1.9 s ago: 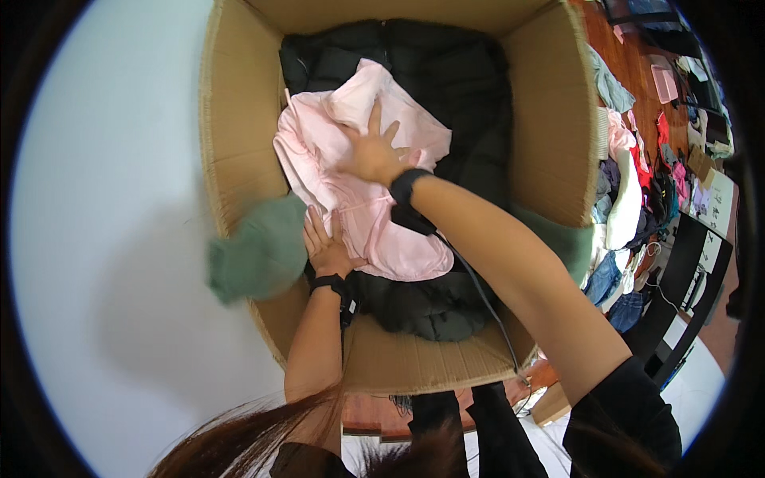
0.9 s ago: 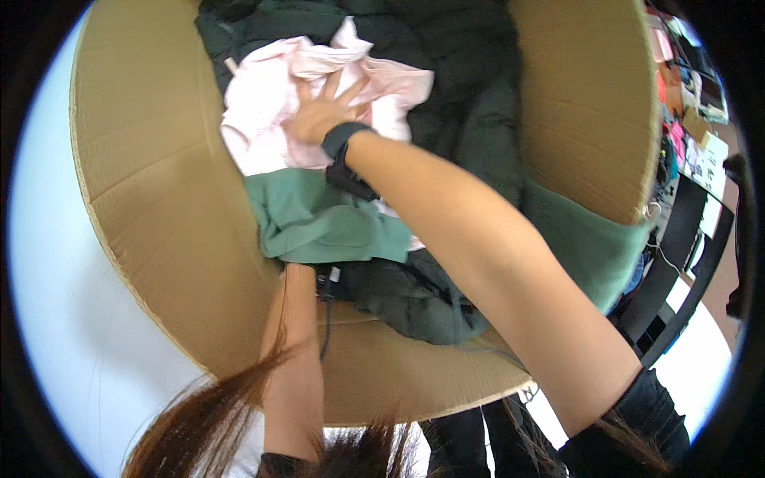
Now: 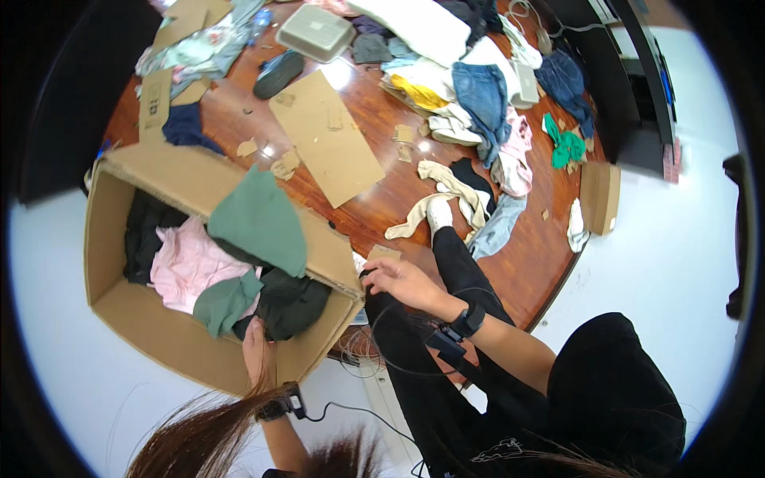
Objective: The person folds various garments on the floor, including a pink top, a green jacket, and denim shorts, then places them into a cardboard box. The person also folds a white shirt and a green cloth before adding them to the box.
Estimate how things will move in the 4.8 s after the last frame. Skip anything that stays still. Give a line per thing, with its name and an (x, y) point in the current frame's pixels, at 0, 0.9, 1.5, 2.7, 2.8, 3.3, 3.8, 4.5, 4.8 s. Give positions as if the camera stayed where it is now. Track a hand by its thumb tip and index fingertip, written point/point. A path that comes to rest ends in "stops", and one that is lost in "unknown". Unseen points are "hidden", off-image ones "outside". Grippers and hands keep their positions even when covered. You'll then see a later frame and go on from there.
blue denim jeans: (482, 102) (486, 91) (523, 103) (126, 404) (74, 373) (159, 368) (230, 299) (93, 373) (142, 361)
left hand: (258, 325)/(259, 318) (454, 207)/(453, 212) (451, 128)/(438, 148) unknown
right hand: (371, 283)/(365, 275) (485, 121)/(495, 121) (511, 141)/(503, 128) unknown

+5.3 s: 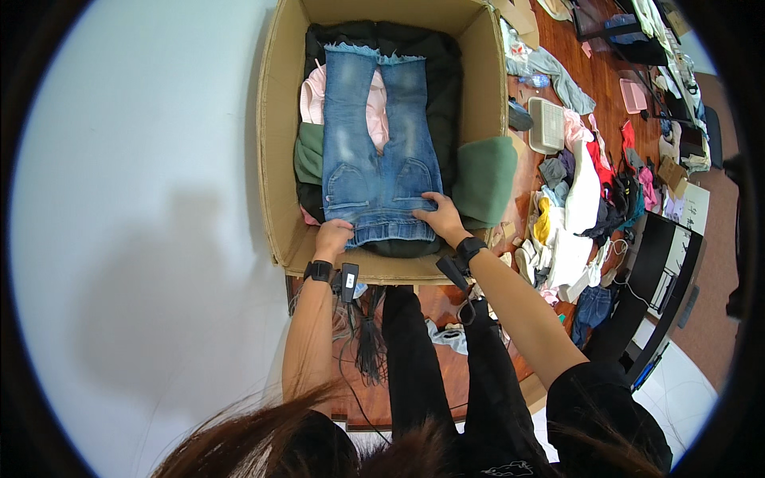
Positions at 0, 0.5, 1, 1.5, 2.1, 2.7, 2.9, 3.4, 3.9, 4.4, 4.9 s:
blue denim jeans: (378, 155) (375, 152) (358, 156) (360, 159) (357, 163) (383, 207) stops
white pillow with a small stain: (569, 261) (569, 261) (569, 261) (569, 261) (569, 261) (569, 261) (569, 261) (569, 261) (569, 261) (593, 299) (603, 318)
left hand: (353, 234)/(349, 227) (377, 237)/(364, 172) (372, 242)/(354, 194) (375, 243)/(354, 201) (370, 238)/(347, 188) (360, 213)/(343, 184) (391, 192)/(370, 174) (535, 305)/(532, 295) (502, 317)/(497, 311) (548, 272)/(536, 277) (561, 316)/(550, 293)
right hand: (414, 216)/(424, 196) (407, 213)/(389, 157) (400, 222)/(391, 180) (401, 211)/(396, 188) (396, 202)/(391, 177) (373, 236)/(370, 214) (498, 269)/(489, 250) (537, 287)/(531, 288) (551, 269)/(543, 268) (569, 321)/(563, 315) (599, 329)/(592, 317)

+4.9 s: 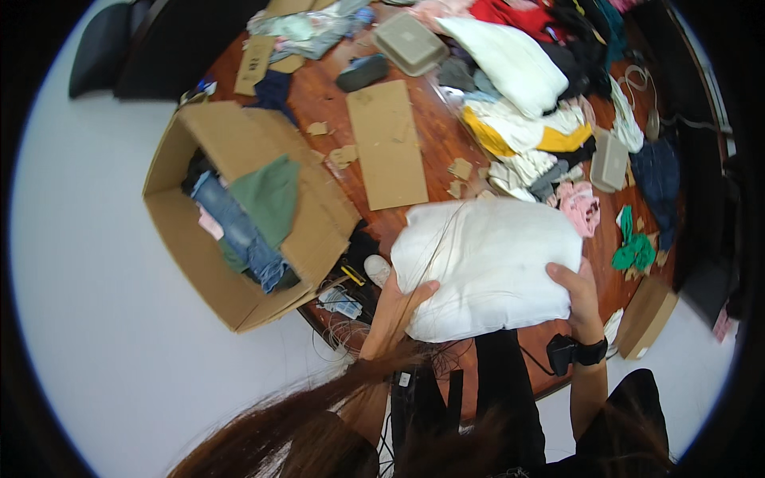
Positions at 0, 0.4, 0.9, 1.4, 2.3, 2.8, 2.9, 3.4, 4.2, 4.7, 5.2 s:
white pillow with a small stain: (488, 265) (155, 234) (239, 220) (227, 226) (244, 216) (247, 219) (247, 218) (246, 214) (225, 216) stops
sage green sweatshirt: (268, 197) (268, 197) (268, 197) (268, 197) (268, 197) (268, 197) (268, 197) (268, 197) (255, 190) (258, 244) (278, 246)
left hand: (436, 284)/(421, 255) (203, 300)/(185, 282) (263, 264)/(250, 259) (262, 238)/(233, 243) (303, 238)/(279, 247) (298, 236)/(278, 241) (298, 235)/(275, 240) (291, 244)/(269, 245) (288, 235)/(258, 223) (267, 276)/(264, 273) (291, 272)/(258, 250)
right hand: (549, 267)/(543, 244) (264, 273)/(267, 226) (290, 237)/(306, 223) (278, 243)/(278, 221) (266, 205)/(246, 183) (256, 190)/(243, 179) (255, 188)/(239, 179) (245, 277)/(240, 267) (244, 213)/(247, 196) (265, 277)/(263, 255) (290, 262)/(278, 219)

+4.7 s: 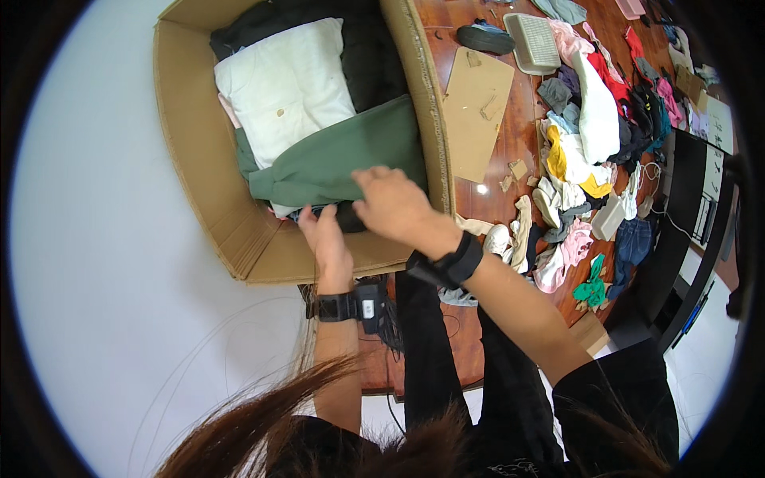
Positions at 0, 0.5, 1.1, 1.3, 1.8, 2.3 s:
sage green sweatshirt: (344, 155) (339, 165) (343, 172) (340, 171) (335, 165) (442, 180)
left hand: (333, 204)/(317, 197) (339, 204)/(292, 161) (344, 198)/(302, 170) (343, 199)/(298, 170) (316, 194)/(280, 162) (455, 187)/(435, 157)
right hand: (362, 208)/(360, 175) (361, 194)/(359, 133) (363, 192)/(369, 138) (362, 193)/(368, 141) (332, 189)/(342, 147) (512, 227)/(505, 211)

